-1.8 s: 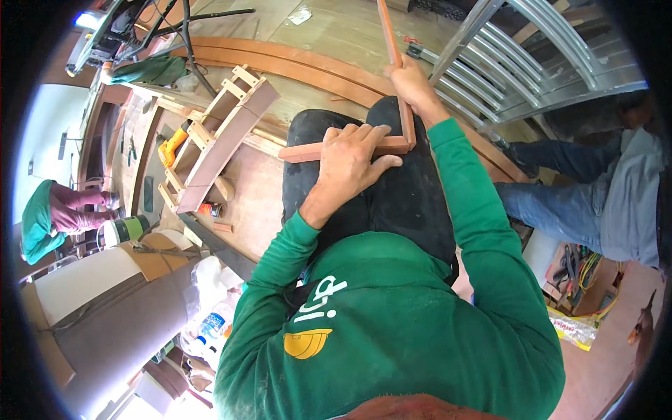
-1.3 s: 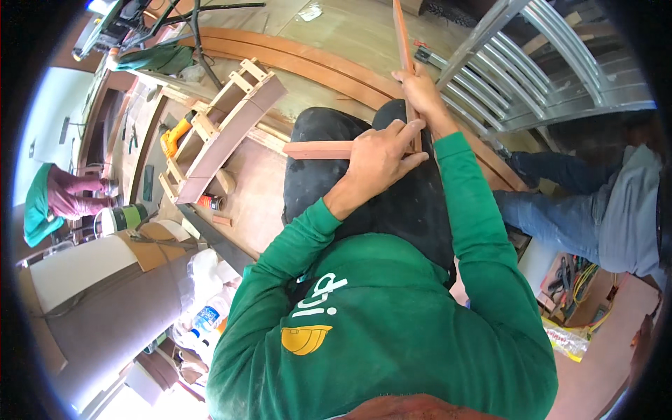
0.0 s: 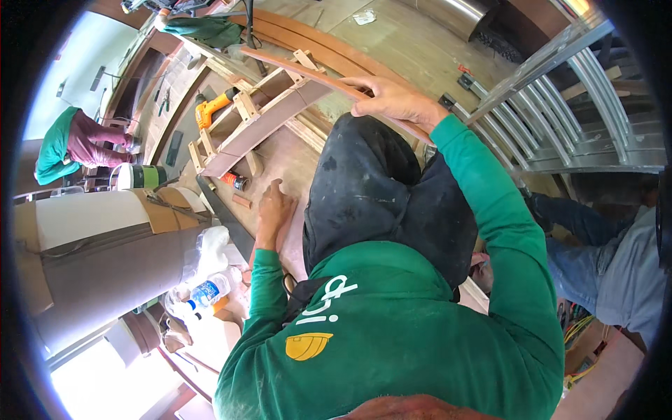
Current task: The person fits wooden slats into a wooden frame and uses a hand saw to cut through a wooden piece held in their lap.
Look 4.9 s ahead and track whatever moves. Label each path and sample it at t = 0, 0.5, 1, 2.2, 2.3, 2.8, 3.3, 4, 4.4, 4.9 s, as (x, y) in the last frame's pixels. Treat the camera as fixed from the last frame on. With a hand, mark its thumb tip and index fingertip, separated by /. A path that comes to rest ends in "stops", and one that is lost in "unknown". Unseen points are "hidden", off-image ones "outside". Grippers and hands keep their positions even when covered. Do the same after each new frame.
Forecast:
long curved reddish wooden slat: (338, 86) (359, 71) (359, 104) (352, 111) (354, 112) (355, 113) (343, 122) (351, 125) stops
short reddish wooden board with two holes: (271, 231) (268, 230) (268, 230) (268, 230) (268, 230) (268, 230) (273, 221) (255, 209) (261, 201) (261, 200)
left hand: (289, 196)/(278, 179) (367, 165)/(340, 128) (323, 144)/(319, 128) (339, 160)/(331, 143) (340, 163)/(333, 145) (318, 181)/(302, 164) (296, 210)/(290, 199) (287, 208)/(284, 197) (294, 211)/(295, 198) (289, 209)/(288, 196)
right hand: (353, 111)/(337, 84) (342, 80)/(350, 65) (368, 88)/(388, 76) (322, 218)/(319, 169) (324, 221)/(317, 174) (336, 148)/(335, 133) (332, 171)/(334, 146) (334, 176)/(337, 153) (339, 179)/(340, 155) (333, 170)/(337, 148)

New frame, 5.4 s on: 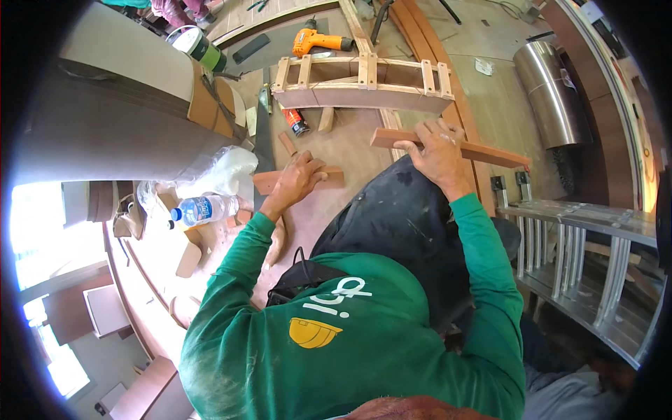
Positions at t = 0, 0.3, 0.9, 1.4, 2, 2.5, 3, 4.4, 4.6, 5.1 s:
long curved reddish wooden slat: (452, 148) (451, 147) (452, 151) (449, 148) (448, 144) (489, 133) (497, 127) (526, 125) (501, 114) (466, 100)
pale plywood block: hidden hidden hidden hidden hidden (250, 80) (253, 117) (294, 218) stops
left hand: (325, 177)/(322, 165) (360, 154)/(355, 135) (344, 96)/(343, 89) (338, 77)/(334, 77) (300, 61)/(304, 56) (264, 91)/(271, 81) (246, 125)/(240, 123) (336, 99)/(335, 74) (322, 85)/(319, 62) (330, 80)/(326, 59)
right hand: (399, 144)/(419, 137) (393, 146)/(411, 138) (453, 156)/(463, 151) (449, 155)/(460, 153) (454, 156)/(466, 160) (489, 141)/(500, 141) (495, 132)/(505, 127) (521, 126)/(525, 119) (501, 117)/(506, 112) (475, 105)/(480, 101)

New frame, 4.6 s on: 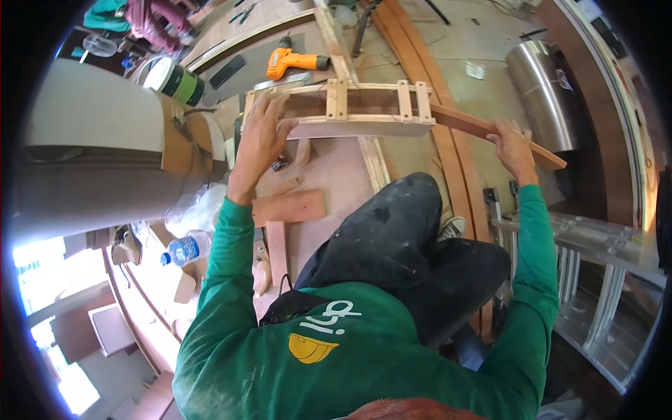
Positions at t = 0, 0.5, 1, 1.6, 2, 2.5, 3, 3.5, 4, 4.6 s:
long curved reddish wooden slat: (491, 131) (454, 117) (412, 105) (369, 104) (369, 103) (377, 100) (387, 94) (397, 91) (391, 96) (382, 99)
pale plywood block: (277, 252) (277, 252) (277, 252) (277, 252) (277, 252) (277, 252) (277, 252) (277, 252) (437, 138) (476, 132)
left hand: (292, 120)/(287, 96) (304, 108)/(299, 84) (329, 93)/(323, 87) (303, 108)/(307, 85) (322, 106)/(312, 91) (326, 103)/(313, 90) (323, 105)/(322, 86) (326, 101)/(329, 77) (324, 101)/(326, 78) (318, 105)/(318, 83)
right hand: (492, 135)/(497, 129) (463, 123)/(469, 118) (431, 110)/(425, 97) (440, 111)/(440, 104) (442, 106)/(442, 97) (442, 98)/(435, 75) (337, 186)/(340, 170) (283, 244)/(277, 238) (439, 171)/(442, 169) (488, 153)/(488, 140)

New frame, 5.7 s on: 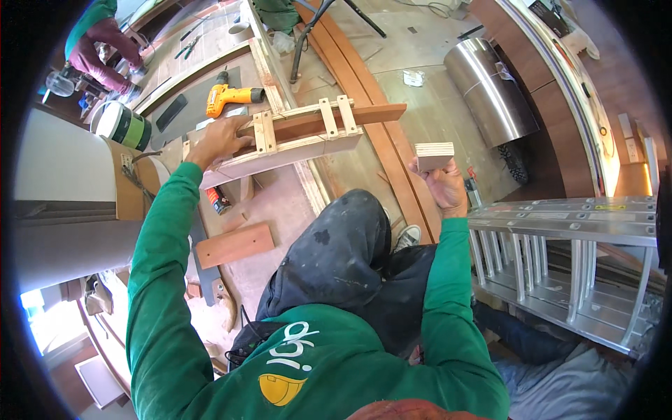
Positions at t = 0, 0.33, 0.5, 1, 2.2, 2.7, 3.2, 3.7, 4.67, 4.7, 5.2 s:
pale plywood block: (435, 157) (424, 125) (401, 124) (377, 135) (342, 125) (320, 132) (322, 134) hidden hidden hidden hidden
left hand: (249, 140)/(251, 119) (249, 140)/(249, 120) (249, 139)/(250, 119) (249, 139)/(249, 118) (253, 140)/(252, 121) (255, 143)/(254, 121) (255, 140)/(252, 118) (258, 141)/(255, 118) (223, 137)/(221, 131) (224, 139)/(222, 134) (224, 149)/(219, 143)
right hand: (437, 172)/(432, 153) (430, 157)/(430, 143) (409, 154)/(417, 138) (389, 154)/(381, 149) (376, 123)/(372, 114) (358, 126)/(352, 123) (354, 124)/(353, 129) (353, 125)/(354, 131) (421, 217)/(419, 216) (420, 220)/(418, 219) (417, 224)/(415, 225)

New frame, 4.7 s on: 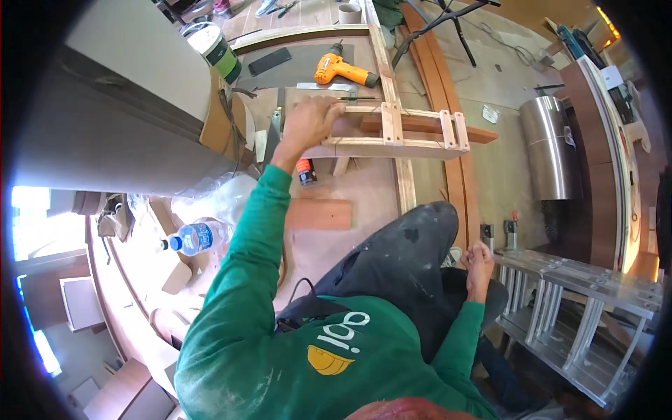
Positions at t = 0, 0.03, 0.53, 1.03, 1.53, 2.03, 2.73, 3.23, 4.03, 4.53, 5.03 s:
left hand: (340, 106)/(335, 100) (340, 109)/(335, 103) (341, 119)/(333, 111) (356, 124)/(345, 104) (370, 132)/(363, 112) (362, 134)/(354, 117) (360, 133)/(357, 118) (366, 130)/(364, 115) (367, 131)/(367, 116) (359, 123)/(364, 114) (359, 117)/(374, 108)
right hand: (479, 242)/(475, 241) (476, 244)/(473, 243) (472, 247)/(469, 247) (505, 190)/(503, 188) (532, 147)/(518, 147) (504, 119)/(480, 115) (495, 125)/(487, 143) (468, 115)/(458, 118) stops

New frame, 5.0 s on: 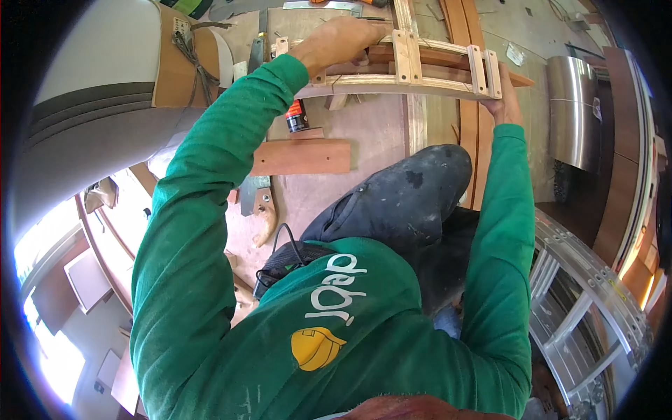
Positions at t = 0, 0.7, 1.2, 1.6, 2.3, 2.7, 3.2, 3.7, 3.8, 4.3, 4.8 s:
left hand: (365, 40)/(384, 31) (355, 44)/(353, 23) (352, 36)/(349, 21) (362, 46)/(358, 31) (358, 51)/(353, 28) (375, 55)/(356, 34) (376, 54)/(358, 33) (377, 60)/(359, 38) (378, 59)/(361, 38) (377, 58)/(364, 36) (343, 16)/outside
right hand: (497, 61)/(484, 58) (517, 83)/(491, 87) (473, 174)/(460, 170) (474, 167)/(463, 161) (472, 161)/(458, 155) (469, 161)/(458, 158) (480, 164)/(464, 160) (567, 105)/(544, 93) (548, 84)/(520, 71) (549, 147)/(527, 125) (388, 203)/(391, 188)

